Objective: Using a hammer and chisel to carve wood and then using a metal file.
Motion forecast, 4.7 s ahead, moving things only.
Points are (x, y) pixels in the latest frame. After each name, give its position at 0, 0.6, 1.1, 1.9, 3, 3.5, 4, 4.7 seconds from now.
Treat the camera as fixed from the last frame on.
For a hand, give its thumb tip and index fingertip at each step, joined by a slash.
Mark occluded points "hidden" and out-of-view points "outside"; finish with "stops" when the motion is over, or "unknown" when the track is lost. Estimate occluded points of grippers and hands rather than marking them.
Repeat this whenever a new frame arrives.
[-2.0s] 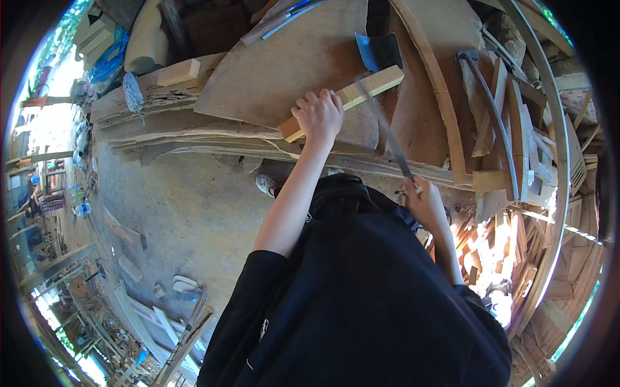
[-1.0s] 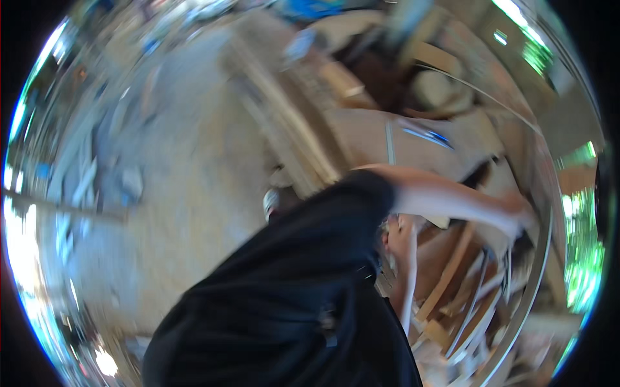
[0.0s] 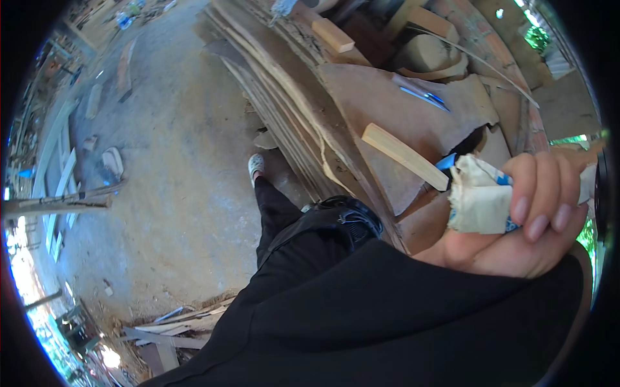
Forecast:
thin metal saw blade with wrapped grip: (489, 196) (509, 123) (474, 225) (441, 190) (422, 229) (413, 212) (410, 203) (415, 196)
left hand: (527, 292)/(530, 283) (508, 262)/(517, 256) (262, 137)/(258, 134) (388, 119)/(392, 110) (385, 122)/(388, 107) (400, 139)/(390, 139) (398, 141)/(389, 140) (399, 155)/(396, 141)
right hand: (581, 198)/(569, 224) (473, 155)/(462, 150) (447, 236)/(440, 234) (423, 227)/(420, 236) (414, 265)/(412, 270) (408, 249)/(405, 257) (402, 240)/(400, 248) (408, 237)/(407, 239)

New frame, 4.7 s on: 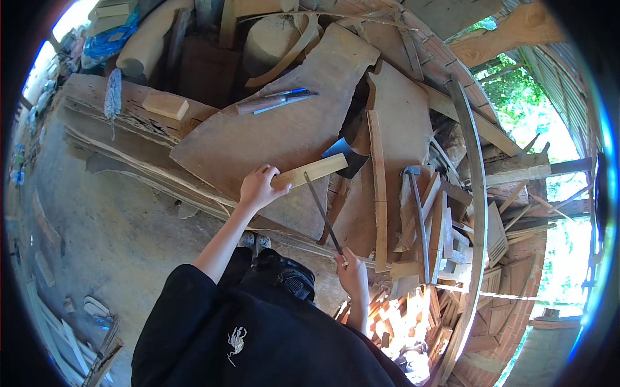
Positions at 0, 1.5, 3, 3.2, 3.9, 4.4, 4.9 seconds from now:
long pale wooden block: (305, 173) (288, 180) (312, 194) (312, 194) (278, 193) stops
thin metal saw blade with wrapped grip: (324, 215) hidden (341, 229) (386, 239) (307, 206) (306, 208) (309, 221)
left hand: (286, 188)/(276, 176) (258, 206)/(256, 182) (295, 220)/(307, 204) (299, 196)/(324, 171) (272, 204)/(260, 188) stops
right hand: (338, 256)/(339, 254) (329, 239)/(331, 230) (331, 265)/(333, 260) (348, 271)/(344, 266) (311, 248)/(312, 250) (311, 249)/(312, 248) (314, 262)/(313, 261)

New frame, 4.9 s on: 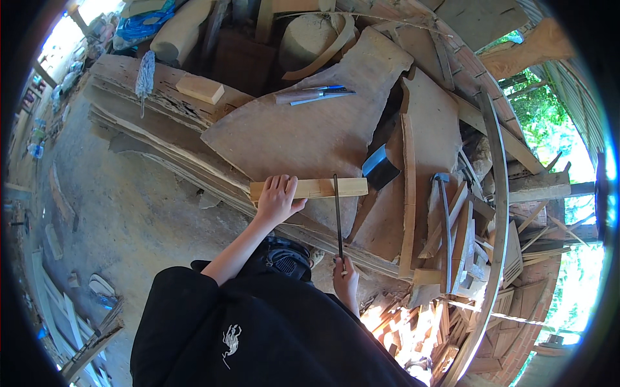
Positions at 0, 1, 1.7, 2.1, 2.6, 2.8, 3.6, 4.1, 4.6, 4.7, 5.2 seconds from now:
left hand: (303, 199)/(294, 180) (337, 185)/(333, 157) (340, 182)/(337, 162) (339, 183)/(336, 166) (336, 184)/(337, 166) (337, 184)/(337, 165) (338, 185)/(336, 162) (308, 161)/(301, 161) (321, 176)/(313, 175) (323, 177)/(315, 173) (319, 175)/(313, 170)
right hand: (338, 261)/(337, 259) (341, 254)/(343, 256) (337, 255)/(342, 244) (351, 261)/(344, 254) (342, 252)/(335, 248) (342, 252)/(336, 250) (345, 254)/(339, 255) (338, 251)/(341, 258) (337, 263)/(341, 270) (345, 255)/(348, 263) (340, 258)/(344, 262)

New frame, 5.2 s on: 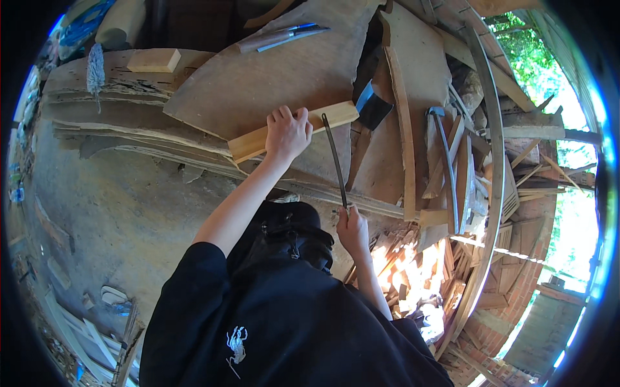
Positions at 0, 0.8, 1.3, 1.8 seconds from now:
thin metal saw blade with wrapped grip: (336, 163) (329, 134) (326, 142) (328, 169)
right hand: (342, 210)/(346, 213) (332, 177)/(336, 183) (329, 181)/(333, 187) (330, 211)/(334, 214)

